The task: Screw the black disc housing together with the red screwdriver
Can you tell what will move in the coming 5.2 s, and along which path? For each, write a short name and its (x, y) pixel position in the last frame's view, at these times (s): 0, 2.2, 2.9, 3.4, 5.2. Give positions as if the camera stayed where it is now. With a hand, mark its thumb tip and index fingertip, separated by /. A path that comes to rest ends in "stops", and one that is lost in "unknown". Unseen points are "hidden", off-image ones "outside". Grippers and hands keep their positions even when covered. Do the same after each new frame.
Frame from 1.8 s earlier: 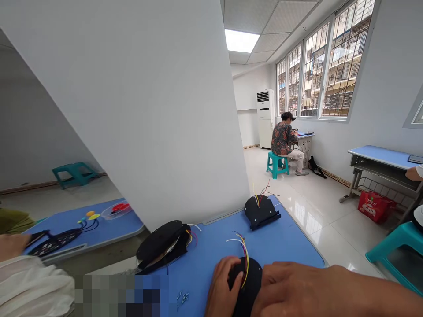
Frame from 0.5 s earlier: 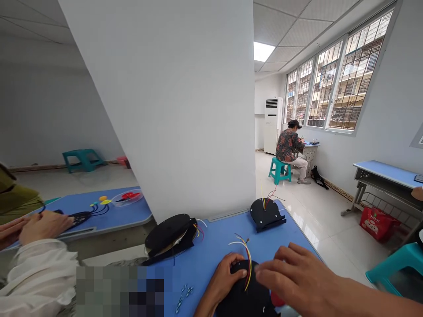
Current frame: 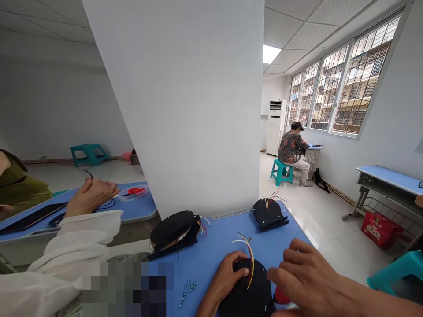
red-handled screwdriver: (281, 296) (282, 298) (282, 295) (281, 291) (292, 253)
right hand: (272, 310)/(272, 291) (274, 299)/(275, 295) (275, 298)/(270, 290) (280, 300)/(275, 288) (292, 252)/(285, 249)

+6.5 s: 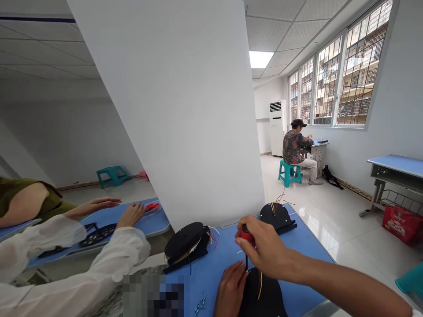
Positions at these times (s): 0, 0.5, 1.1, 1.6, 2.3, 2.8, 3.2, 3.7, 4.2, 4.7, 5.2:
red-handled screwdriver: (246, 239) (245, 236) (244, 237) (243, 237) (236, 247) (239, 244) (234, 248) (238, 246) (234, 251) (239, 246) (239, 245)
right hand: (239, 240)/(237, 236) (240, 239)/(237, 234) (238, 238)/(236, 231) (238, 239)/(235, 230) (229, 251)/(221, 236) (228, 249)/(226, 235) (225, 256)/(220, 240) (228, 249)/(231, 240) (228, 255)/(224, 244) (229, 258)/(226, 240) (236, 249)/(230, 237)

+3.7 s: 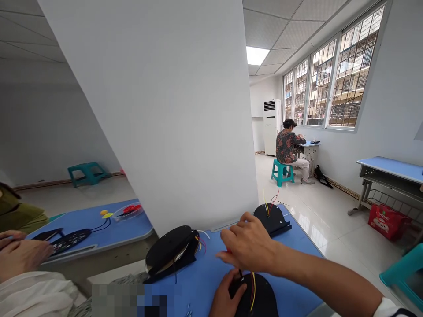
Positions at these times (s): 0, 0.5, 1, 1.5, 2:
right hand: (220, 257)/(223, 247) (220, 263)/(215, 251) (220, 267)/(218, 247) (228, 256)/(222, 243) (228, 252)/(231, 244)

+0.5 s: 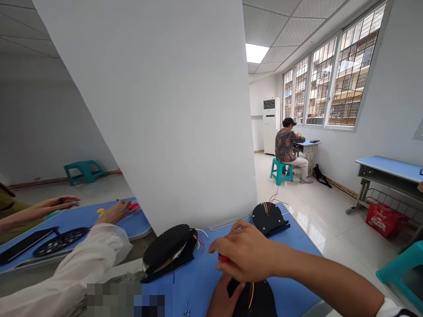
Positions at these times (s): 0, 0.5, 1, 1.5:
red-handled screwdriver: (224, 258) (230, 252) (229, 250) (233, 247)
right hand: (218, 262)/(213, 250) (218, 266)/(216, 246) (226, 255)/(220, 242) (226, 251)/(229, 243)

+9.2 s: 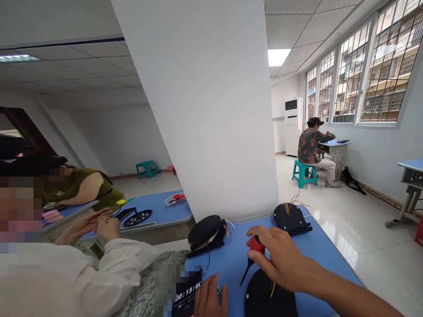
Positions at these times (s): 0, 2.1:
red-handled screwdriver: (254, 250) (288, 249)
left hand: (222, 285)/(220, 276) (278, 277)/(283, 275)
right hand: (250, 254)/(245, 240) (279, 250)/(276, 238)

